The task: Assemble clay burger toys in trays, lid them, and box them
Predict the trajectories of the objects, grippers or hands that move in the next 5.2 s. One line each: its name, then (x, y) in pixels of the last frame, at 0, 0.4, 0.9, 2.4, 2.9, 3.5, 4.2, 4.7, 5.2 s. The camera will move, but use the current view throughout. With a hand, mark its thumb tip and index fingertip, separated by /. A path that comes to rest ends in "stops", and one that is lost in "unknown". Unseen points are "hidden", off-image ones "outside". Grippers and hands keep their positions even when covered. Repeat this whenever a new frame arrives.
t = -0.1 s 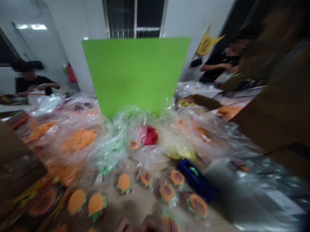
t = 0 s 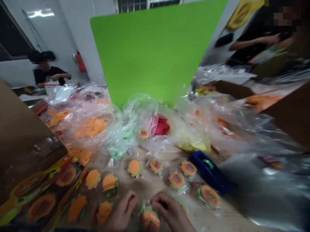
clay burger in clear clamshell tray: (151, 220) (146, 202) stops
clay burger in clear clamshell tray: (135, 169) (135, 169) (136, 169) (153, 189) (154, 191) (160, 181) (157, 178) (154, 186) (147, 204)
right hand: (149, 201)/(148, 205) (149, 186)/(147, 194) unknown

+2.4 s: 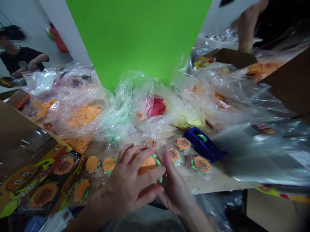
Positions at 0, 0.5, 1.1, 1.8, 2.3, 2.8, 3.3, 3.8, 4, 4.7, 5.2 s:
clay burger in clear clamshell tray: (149, 167) (151, 169) (156, 160) (153, 157) (150, 165) (144, 181) (137, 204) (140, 206) (139, 212) (149, 228) outside
left hand: (157, 183)/(163, 169) (161, 193)/(161, 164) (155, 176)/(159, 145) (155, 188)/(159, 157) (138, 171)/(136, 149) (126, 167)/(132, 166) (141, 187)/(145, 195) (131, 187)/(131, 197) (141, 193)/(141, 202) (143, 205)/(143, 210) outside
right hand: (164, 151)/(143, 150) (166, 152)/(147, 151) (171, 140)/(150, 142) (172, 143)/(156, 138) (167, 153)/(155, 142) (160, 173)/(153, 164) (146, 207)/(150, 205) (150, 211)/(154, 211) (146, 215)/(150, 208) (157, 218)/(158, 217) outside

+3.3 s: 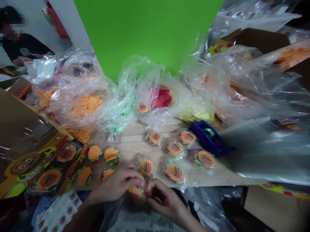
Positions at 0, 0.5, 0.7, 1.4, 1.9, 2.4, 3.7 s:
clay burger in clear clamshell tray: (137, 192) (140, 194) (139, 200) (148, 213) outside outside (162, 216)
left hand: (141, 177)/(145, 185) (131, 177)/(131, 185) (141, 183)/(141, 192) (143, 194)/(143, 198) (152, 230)/(145, 230) outside (165, 193)/(160, 202)
right hand: (146, 195)/(149, 194) (149, 200)/(153, 200) (145, 204)/(150, 196) (156, 207)/(157, 205) outside outside unknown

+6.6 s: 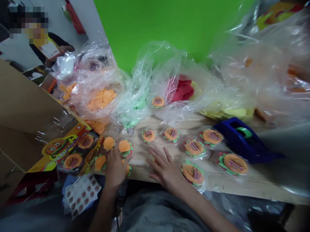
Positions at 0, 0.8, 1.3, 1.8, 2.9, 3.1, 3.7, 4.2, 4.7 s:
clay burger in clear clamshell tray: (124, 168) (133, 174) (161, 179) (177, 174) (172, 175) (174, 172) (175, 171) (173, 173) (175, 177)
clay burger in open clear tray: (125, 148) (131, 149) (128, 150) stops
left hand: (129, 153)/(119, 142) (138, 155)/(127, 142) (133, 157)/(123, 144) (192, 210)/(177, 157) (183, 182)/(180, 173) (176, 175)/(180, 172) (182, 173)/(182, 170) (169, 188)/(166, 181) (176, 192)/(172, 171)
right hand: (152, 168)/(149, 159) (138, 165)/(138, 166) (164, 159)/(164, 164) (176, 145)/(176, 154) (174, 146)/(176, 154) (177, 146)/(178, 152) (178, 145)/(180, 152) (185, 143)/(188, 152) (186, 147)/(187, 156)

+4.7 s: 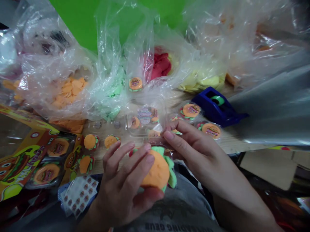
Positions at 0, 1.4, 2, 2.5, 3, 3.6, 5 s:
clay burger in clear clamshell tray: (155, 169) (158, 181) (157, 178) (148, 174) (158, 179) (152, 187) (152, 206)
left hand: (156, 187)/(150, 163) (164, 216)/(149, 169) (178, 210)/(169, 178) (161, 189)/(172, 191) outside/(138, 183) (143, 198)/(139, 168) (131, 198)/(144, 179)
right hand: (161, 132)/(165, 142) (171, 134)/(170, 144) (161, 140)/(165, 149) (158, 142)/(162, 149) (173, 146)/(173, 153) (166, 166)/(170, 145) (166, 223)/(170, 205)

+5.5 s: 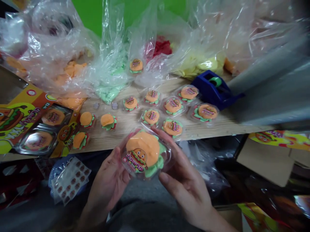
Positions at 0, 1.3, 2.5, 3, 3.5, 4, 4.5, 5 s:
clay burger in clear clamshell tray: (144, 153) (146, 175) (144, 187) (141, 172) (144, 167) (147, 175) (144, 171) (148, 155)
left hand: (121, 144)/(133, 133) (132, 170)/(138, 163) (145, 174)/(147, 181) (132, 160)/(135, 164) (134, 158)/(134, 159) (143, 160)/(145, 163) (134, 155)/(137, 158) (126, 150)/(133, 150)
right hand: (160, 170)/(164, 133) (162, 160)/(158, 171) (148, 181)/(150, 185) (151, 171)/(148, 168) (155, 161)/(154, 166) (148, 165)/(148, 169) (150, 162)/(147, 162) (164, 147)/(159, 148)

